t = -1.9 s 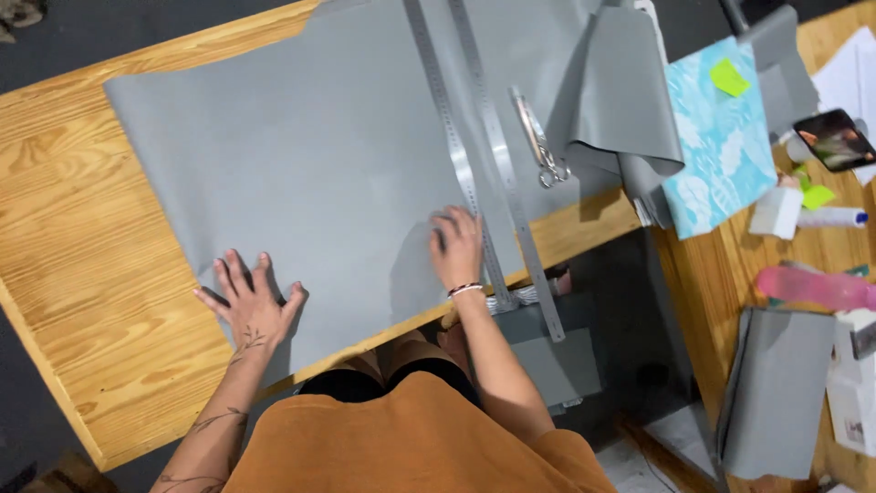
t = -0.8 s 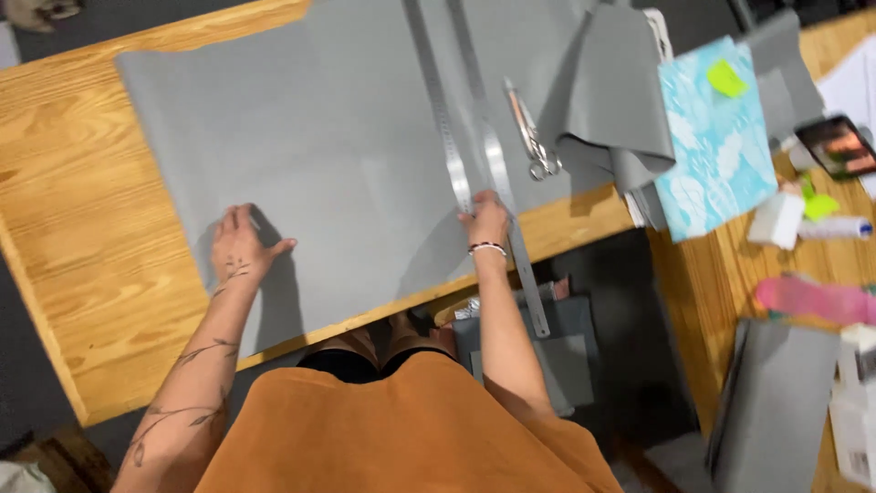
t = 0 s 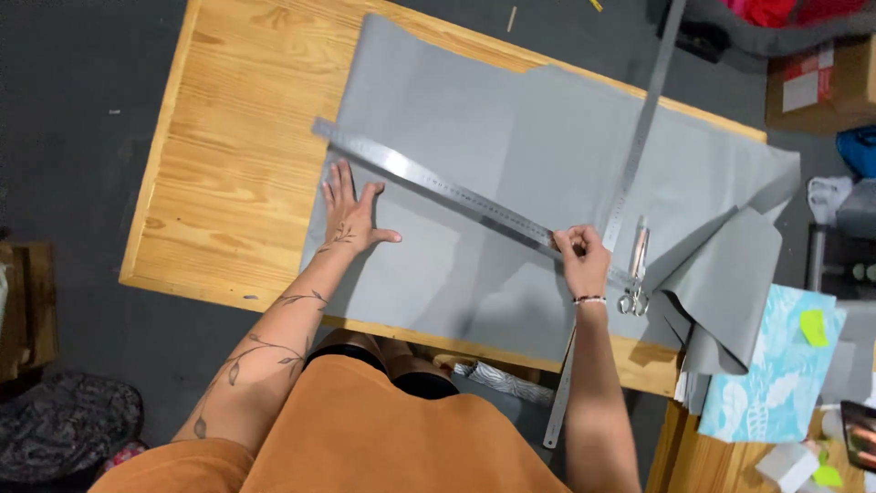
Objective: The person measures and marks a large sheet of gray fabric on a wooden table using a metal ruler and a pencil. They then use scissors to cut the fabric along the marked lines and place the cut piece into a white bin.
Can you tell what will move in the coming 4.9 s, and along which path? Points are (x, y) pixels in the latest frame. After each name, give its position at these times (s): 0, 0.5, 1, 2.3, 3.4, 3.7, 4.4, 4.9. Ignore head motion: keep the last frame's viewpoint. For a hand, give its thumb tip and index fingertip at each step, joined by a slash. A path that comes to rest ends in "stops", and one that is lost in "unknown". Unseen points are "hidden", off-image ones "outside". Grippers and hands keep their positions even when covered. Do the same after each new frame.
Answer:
shorter metal ruler: (465, 199) (489, 196) (484, 196) (480, 198) (565, 217) stops
right hand: (557, 233)/(563, 238) (535, 208)/(559, 211) (531, 209)/(553, 212) (537, 208)/(558, 213) (542, 291)/(556, 284) (531, 291)/(543, 285) (461, 289)/(476, 249) (456, 310)/(478, 255)

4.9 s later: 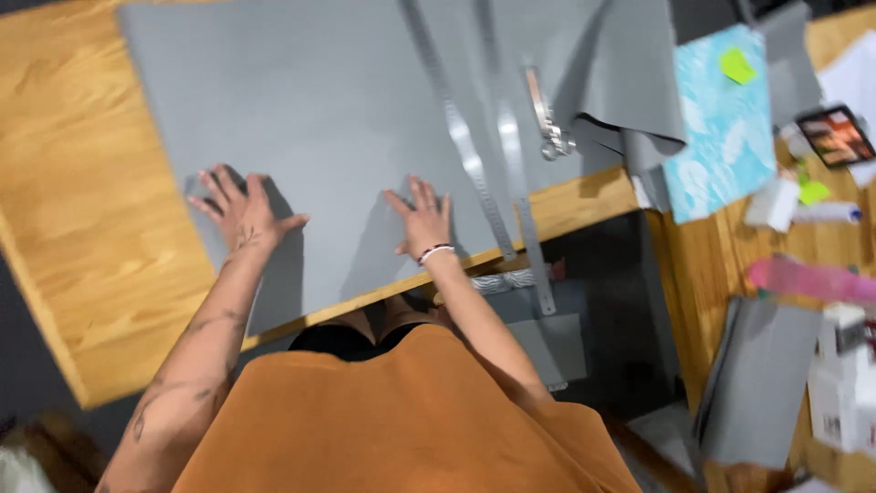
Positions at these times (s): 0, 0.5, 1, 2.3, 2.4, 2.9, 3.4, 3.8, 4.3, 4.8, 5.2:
clear plastic pin case: hidden hidden hidden hidden hidden outside (503, 162) (408, 214) (369, 199) (357, 200) (390, 182)
clear plastic case lid: hidden hidden hidden hidden hidden outside (512, 149) (487, 165) (435, 142) stops
left hand: (306, 223)/(267, 182) (360, 241)/(364, 193) (421, 238)/(416, 211) (440, 244)/(439, 224) (439, 243)/(437, 222) (475, 227)/(478, 210) (503, 190)/(490, 159) (396, 223)/(399, 200) (351, 219)/(352, 194) (338, 217)/(344, 190) (372, 192)/(380, 169)
right hand: (399, 253)/(387, 192) (394, 232)/(382, 188) (647, 232)/(650, 228) (784, 235)/(804, 245) (769, 231)/(775, 239) (843, 199)/(858, 212) (501, 175)/(518, 179) (461, 166)/(475, 160) (399, 181)/(394, 174) (386, 193)/(389, 182) (419, 176)/(424, 166)

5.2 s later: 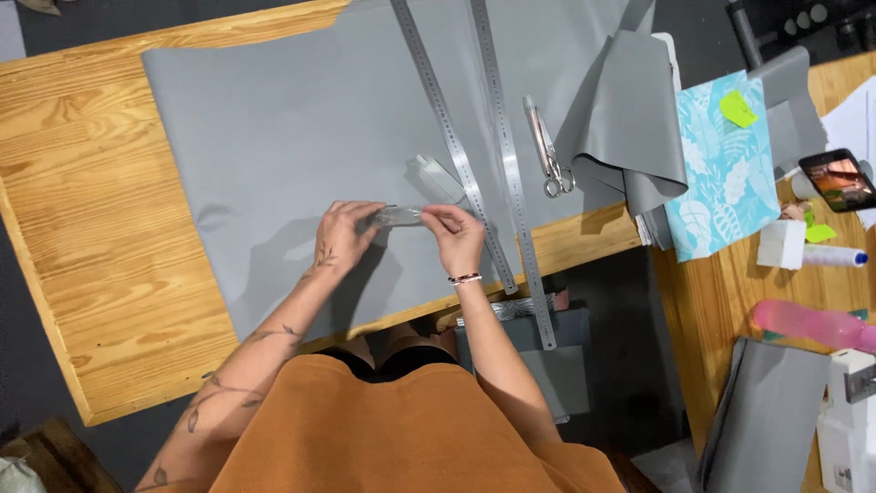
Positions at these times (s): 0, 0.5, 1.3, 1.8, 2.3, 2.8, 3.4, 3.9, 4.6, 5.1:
clear plastic pin case: (393, 216) (415, 188) stops
left hand: (375, 227)/(383, 205) (392, 181)/(412, 173) (371, 302)/(371, 293) (378, 320)/(377, 314) (379, 316)/(379, 316) (379, 320)/(381, 314) (377, 333)/(381, 313) (380, 347)/(383, 313) (382, 354)/(389, 318) (386, 327)/(389, 310)
right hand: (421, 213)/(426, 205) (460, 223)/(458, 219) (477, 234)/(470, 221) (407, 290)/(403, 289) (409, 304)/(408, 303) (414, 307)/(415, 305) (416, 302)/(416, 300) (410, 302)/(416, 297) (402, 310)/(408, 302) (434, 272)/(444, 267)

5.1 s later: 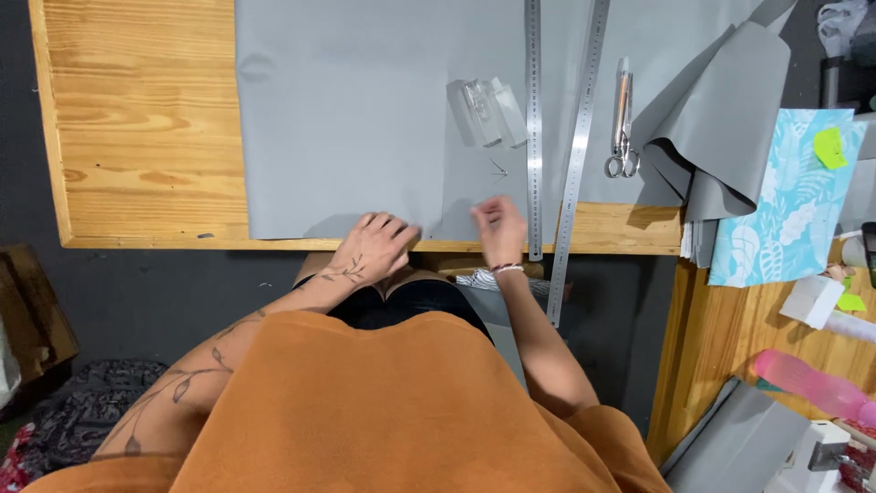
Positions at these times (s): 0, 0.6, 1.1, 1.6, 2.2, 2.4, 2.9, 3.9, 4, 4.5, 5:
left hand: (405, 248)/(413, 233) (425, 228)/(430, 180) (420, 116)/(423, 45) outside outside outside outside outside outside outside (373, 35)/outside
right hand: (467, 212)/(480, 210) (477, 202)/(477, 210) (441, 222)/(437, 230) (453, 121)/(448, 122) outside outside outside outside outside (525, 48)/(529, 39) (523, 172)/(548, 163)

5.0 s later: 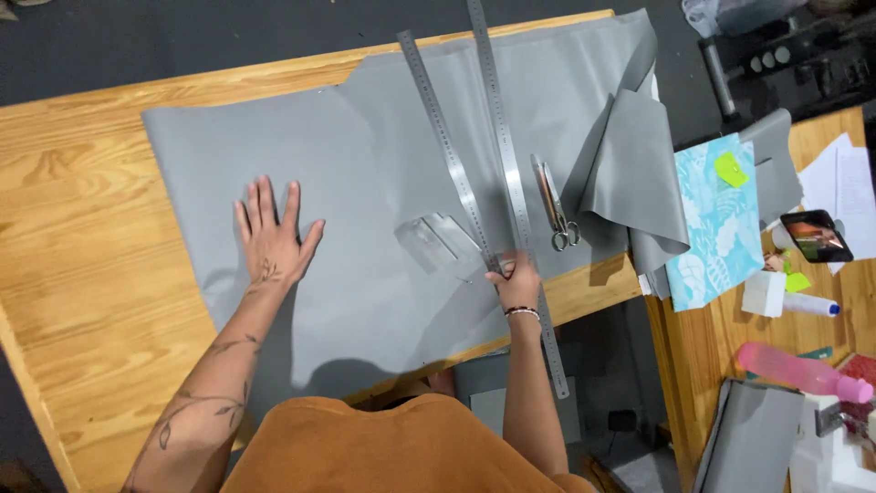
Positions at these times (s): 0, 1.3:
shorter metal ruler: (461, 182) (356, 119)
left hand: (322, 222)/(295, 183) (226, 158)/(202, 137)
right hand: (488, 274)/(507, 259) (404, 101)/(420, 103)

